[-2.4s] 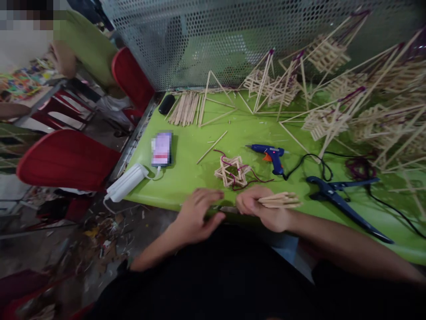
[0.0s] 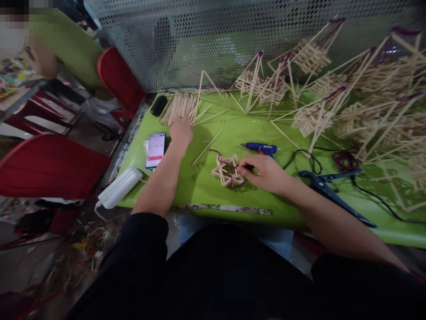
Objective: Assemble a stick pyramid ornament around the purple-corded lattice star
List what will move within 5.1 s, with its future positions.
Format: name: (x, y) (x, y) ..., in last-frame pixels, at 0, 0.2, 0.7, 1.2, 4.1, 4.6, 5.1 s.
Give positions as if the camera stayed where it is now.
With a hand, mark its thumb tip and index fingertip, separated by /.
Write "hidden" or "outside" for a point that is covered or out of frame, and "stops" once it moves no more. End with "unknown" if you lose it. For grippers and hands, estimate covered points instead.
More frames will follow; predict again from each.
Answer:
left hand: (189, 127)/(188, 122) (187, 126)/(187, 125) (186, 124)/(182, 123) (199, 142)/(198, 141) (155, 248)/(166, 256) (221, 150)/(224, 150) (223, 173)/(230, 160)
right hand: (238, 169)/(241, 173) (236, 174)/(239, 178) (235, 178)/(242, 183) (238, 175)/(243, 180) (177, 263)/(157, 254) (249, 156)/(243, 154) (240, 181)/(237, 164)

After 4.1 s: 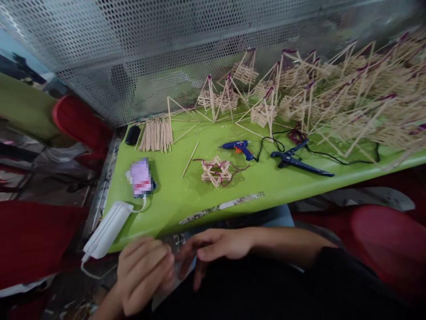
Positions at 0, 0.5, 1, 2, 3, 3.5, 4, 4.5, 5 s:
left hand: (168, 274)/(183, 271) (204, 155)/(205, 154) (211, 174)/(214, 162) (211, 173)/(211, 164) (217, 177)/(211, 168) stops
right hand: (196, 265)/(172, 273) (228, 153)/(223, 153) (228, 176)/(221, 163) (228, 173)/(224, 165) (229, 175)/(223, 168) (228, 177)/(223, 169) (231, 178)/(228, 172) stops

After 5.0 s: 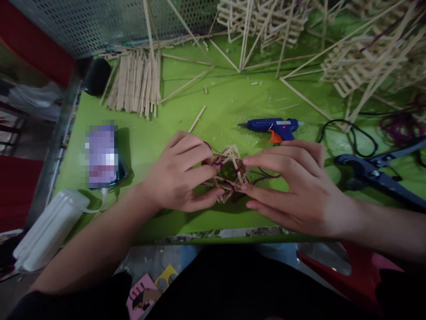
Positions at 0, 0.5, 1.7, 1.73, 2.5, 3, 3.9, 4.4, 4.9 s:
left hand: (223, 191)/(215, 177) (222, 199)/(223, 181) (230, 188)/(225, 186) (229, 187)/(224, 185) (223, 182)/(223, 172) (223, 173)/(220, 175) (182, 207)/(150, 196) (157, 192)/(187, 167) (170, 158)/(169, 147)
right hand: (251, 196)/(246, 190) (256, 202)/(250, 187) (267, 214)/(258, 197) (266, 214)/(258, 197) (266, 217)/(257, 201) (262, 219)/(253, 203) (241, 207)/(238, 203) (233, 194)/(240, 201) (236, 200)/(241, 206)

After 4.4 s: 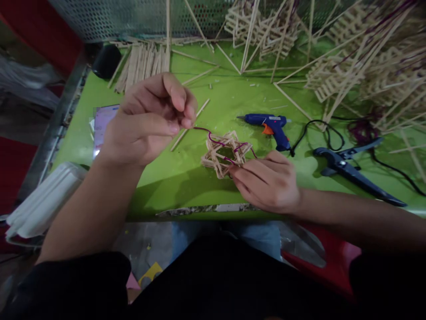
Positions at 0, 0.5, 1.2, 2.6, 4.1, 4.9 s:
left hand: (185, 135)/(203, 128) (190, 120)/(188, 114) (218, 156)/(224, 158) (210, 146)/(215, 152) (220, 152)/(230, 139) (232, 169)/(236, 137)
right hand: (232, 170)/(237, 176) (233, 175)/(237, 180) (239, 217)/(249, 211) (241, 172)/(238, 175) (255, 156)/(247, 153) (259, 152)/(250, 154)

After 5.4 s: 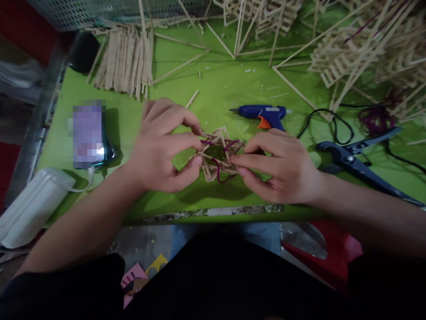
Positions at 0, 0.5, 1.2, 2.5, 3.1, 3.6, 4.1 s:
lattice stick star with purple cord: (218, 155) (218, 155) (219, 155) (215, 154) (216, 156) (219, 147) (228, 153)
left hand: (198, 156)/(199, 153) (194, 156)/(196, 156) (199, 147)/(210, 150) (189, 121)/(183, 132) (211, 188)/(221, 116) (209, 174)/(229, 127) (209, 184)/(233, 149)
right hand: (242, 167)/(232, 164) (238, 171)/(231, 168) (236, 174)/(229, 171) (243, 149)/(233, 137) (243, 150)/(230, 140) (256, 141)/(248, 137) (259, 150)/(251, 150)

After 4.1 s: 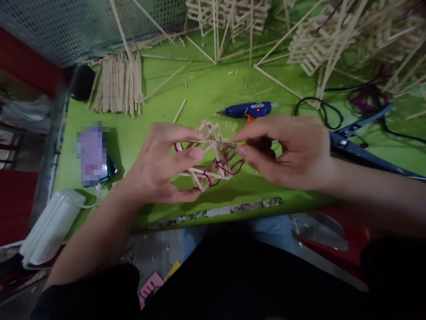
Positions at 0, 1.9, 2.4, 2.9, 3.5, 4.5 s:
lattice stick star with purple cord: (210, 156) (219, 179) (219, 177) (219, 181) (217, 190) (216, 186)
right hand: (240, 149)/(233, 150) (245, 172)/(248, 181) (250, 164)/(253, 170) (254, 146)/(256, 155) (248, 173)/(250, 185) (249, 172)/(247, 178)

